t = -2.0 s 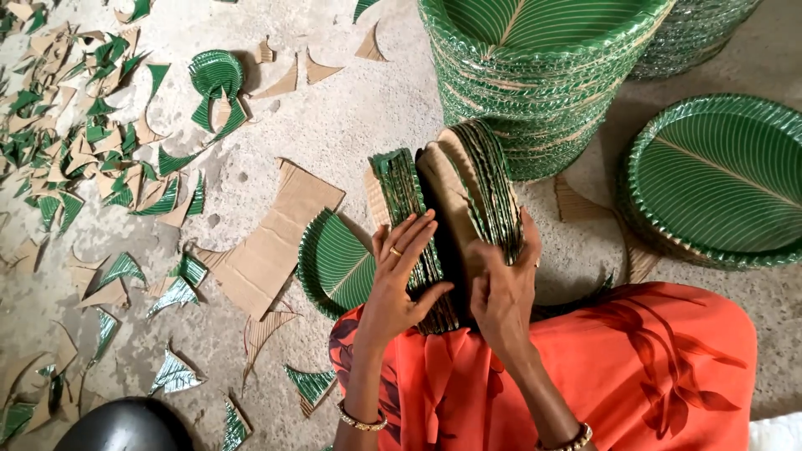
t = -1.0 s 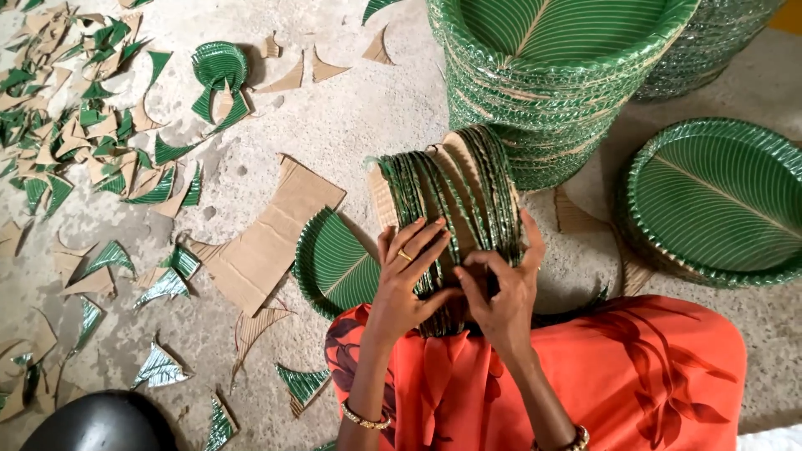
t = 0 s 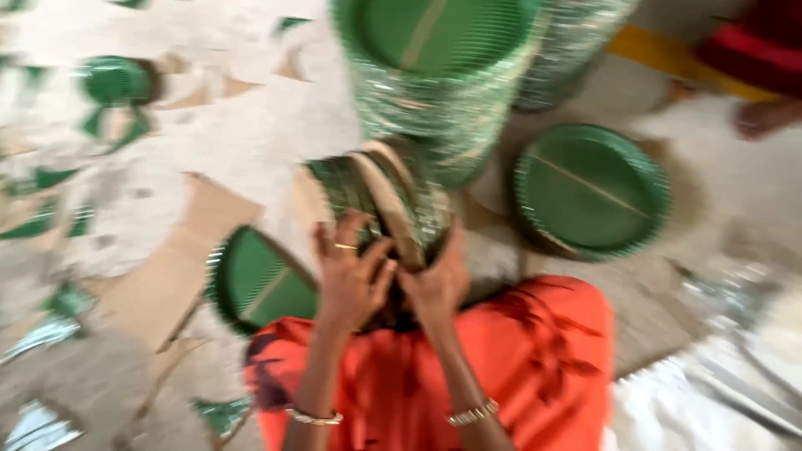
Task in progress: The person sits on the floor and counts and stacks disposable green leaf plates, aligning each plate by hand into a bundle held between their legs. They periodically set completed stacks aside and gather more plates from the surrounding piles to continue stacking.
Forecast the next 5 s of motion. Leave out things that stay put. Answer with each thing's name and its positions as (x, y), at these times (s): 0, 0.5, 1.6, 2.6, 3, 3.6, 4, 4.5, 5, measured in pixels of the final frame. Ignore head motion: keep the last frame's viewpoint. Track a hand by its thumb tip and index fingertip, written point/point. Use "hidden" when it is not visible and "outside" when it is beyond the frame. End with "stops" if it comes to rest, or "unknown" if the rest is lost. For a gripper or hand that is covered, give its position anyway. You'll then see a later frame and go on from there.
small bundle of green leaf plates: (373, 219) (306, 240) outside hidden hidden hidden hidden hidden hidden
thick stack of green leaf plates: (436, 56) (436, 56) (436, 56) (556, 56) (540, 72) (391, 208) (348, 211) (357, 232) (365, 225)
left hand: (393, 263)/(388, 245) (324, 260)/(264, 227) (317, 23)/(294, 21) (357, 58)/(390, 55) (430, 60)/(427, 48) (258, 271)/(290, 249) (248, 250)/(252, 237) (247, 259)/(256, 247) (415, 250)/(408, 190)
right hand: (391, 262)/(457, 214) (753, 292)/(779, 269) outside (669, 83)/(645, 87) unknown

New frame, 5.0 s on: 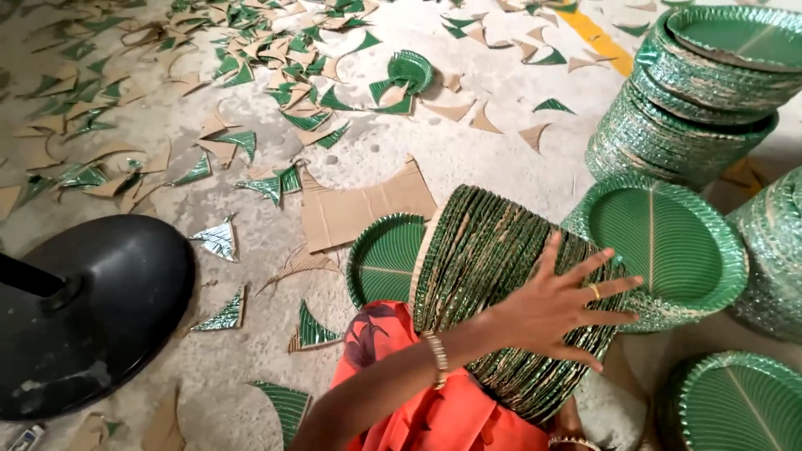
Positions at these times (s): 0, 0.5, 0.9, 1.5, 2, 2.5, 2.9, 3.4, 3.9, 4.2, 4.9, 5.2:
thick stack of green leaf plates: (514, 298) (520, 305) (548, 304) (555, 298) (546, 296) (547, 297) (535, 294) stops
left hand: (593, 366)/(626, 313) (600, 396)/(637, 329) (610, 396)/(644, 327) (617, 393)/(647, 322) (615, 384)/(644, 324) (608, 377)/(637, 326) (606, 378)/(640, 320) (607, 378)/(638, 320) (606, 379)/(629, 312) (605, 377)/(626, 320) (597, 365)/(632, 320) (595, 366)/(626, 313)
right hand: (586, 433)/(566, 415) (587, 400)/(610, 383) (593, 404)/(637, 397) (592, 401)/(604, 394) (586, 411)/(577, 417) (635, 428)/(650, 409) (604, 412)/(619, 404) (586, 397)/(591, 393) (578, 397)/(589, 394) (612, 418)/(624, 408) (568, 391)/(594, 393) (607, 420)/(611, 393)

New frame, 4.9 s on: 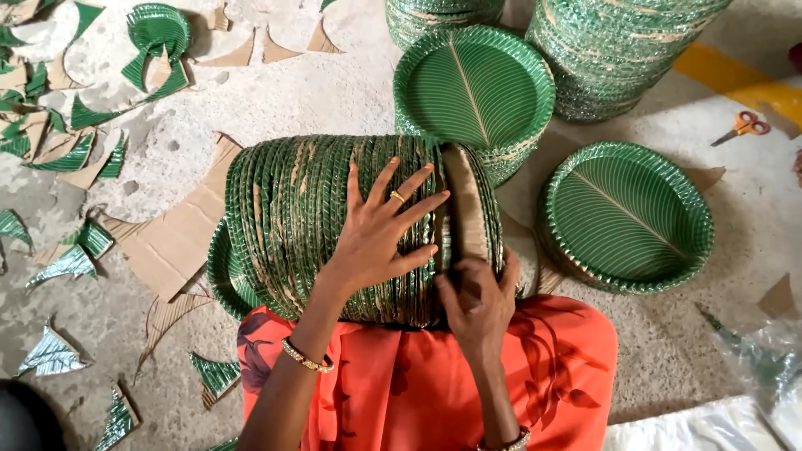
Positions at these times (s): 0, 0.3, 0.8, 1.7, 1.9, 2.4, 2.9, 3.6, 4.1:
left hand: (439, 250)/(446, 193) (439, 251)/(439, 189) (439, 261)/(444, 192) (439, 263)/(438, 189) (436, 259)/(435, 187) (439, 255)/(440, 193) (432, 256)/(435, 192) (434, 252)/(429, 198) (436, 253)/(425, 191)
right hand: (439, 280)/(459, 268) (477, 283)/(469, 260) (469, 283)/(461, 265) (439, 275)/(448, 269) (467, 282)/(480, 269) (447, 276)/(456, 268) (435, 276)/(441, 260) (431, 274)/(442, 272) (424, 275)/(436, 268)

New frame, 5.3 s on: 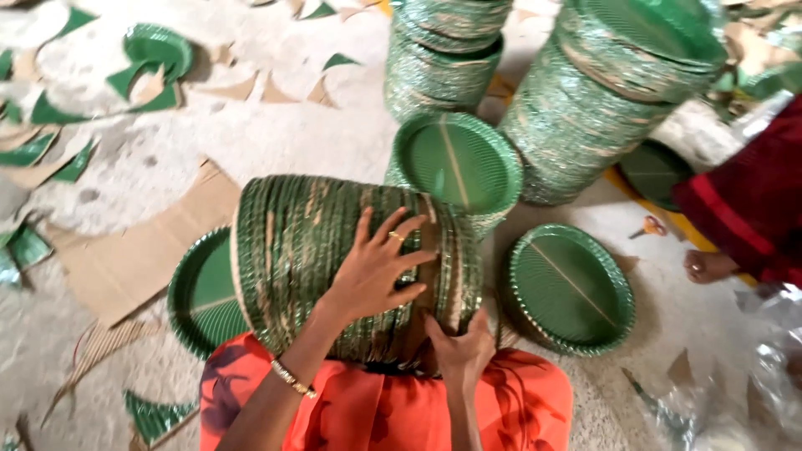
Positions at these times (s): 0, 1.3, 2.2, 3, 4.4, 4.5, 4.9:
thick stack of green leaf plates: (348, 269) (343, 267) (335, 254) (329, 256) (331, 250) stops
left hand: (426, 288)/(431, 256) (437, 289)/(429, 226) (420, 276)/(421, 225) (416, 277)/(419, 226) (409, 278)/(414, 226) stops
right hand: (428, 320)/(491, 303) (493, 308)/(503, 286) (418, 310)/(423, 300) (449, 315)/(441, 299) (401, 307)/(411, 295) (403, 307)/(415, 288) (432, 312)/(428, 297)

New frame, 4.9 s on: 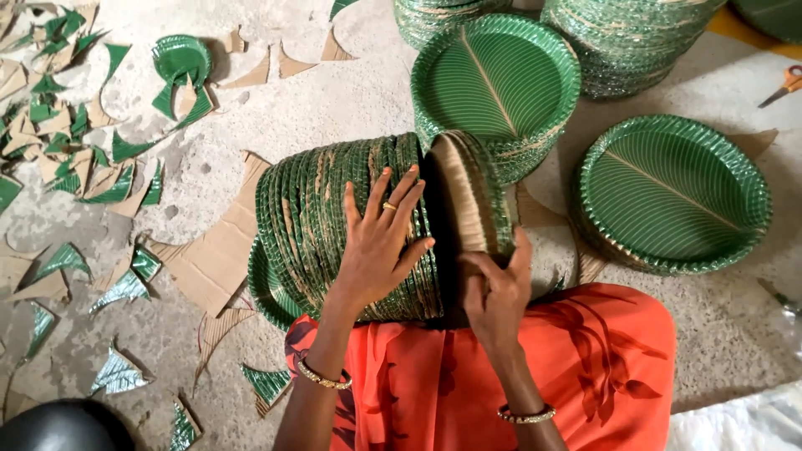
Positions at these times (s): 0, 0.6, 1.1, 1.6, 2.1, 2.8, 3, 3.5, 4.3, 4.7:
thick stack of green leaf plates: (347, 228) (350, 227) (351, 226) (342, 232) (340, 235) (335, 237) (334, 237) (331, 239) stops
small bundle of green leaf plates: (472, 215) (485, 211) (481, 213) (449, 214) (425, 216) (423, 215) (433, 216) (416, 220) (427, 217) (407, 220)
left hand: (435, 237)/(421, 181) (428, 237)/(426, 184) (424, 233)/(423, 183) (420, 231)/(429, 189) (421, 232)/(417, 183) (424, 234)/(420, 185) (423, 234)/(418, 182) (408, 234)/(414, 180) (427, 237)/(403, 177) (432, 236)/(404, 199)
right hand: (475, 266)/(466, 250) (462, 263)/(462, 250) (485, 273)/(468, 258) (469, 263)/(466, 250) (451, 262)/(448, 245) (453, 261)/(455, 251) (476, 258)/(463, 254) (466, 273)/(453, 254) (464, 259)/(456, 250) (418, 269)/(437, 247)

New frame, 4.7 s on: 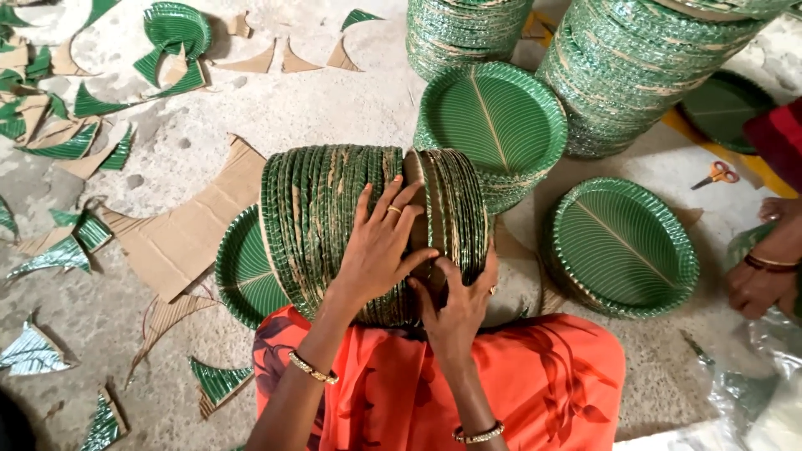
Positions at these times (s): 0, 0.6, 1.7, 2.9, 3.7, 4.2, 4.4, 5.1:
thick stack of green leaf plates: (336, 233) (356, 231) (347, 238) (346, 233) (357, 234) stops
small bundle of green leaf plates: (451, 225) (524, 247) (720, 399) stops
left hand: (438, 249)/(416, 211) (436, 237)/(410, 190) (420, 255)/(415, 198) (429, 263)/(419, 203) (421, 261)/(424, 206) (418, 260)/(411, 200) stops
right hand: (415, 279)/(439, 260) (460, 280)/(496, 267) (594, 305)/(578, 295) (453, 284)/(464, 270) (452, 276)/(454, 257) (433, 282)/(439, 269) (458, 286)/(455, 261) (435, 285)/(433, 264)

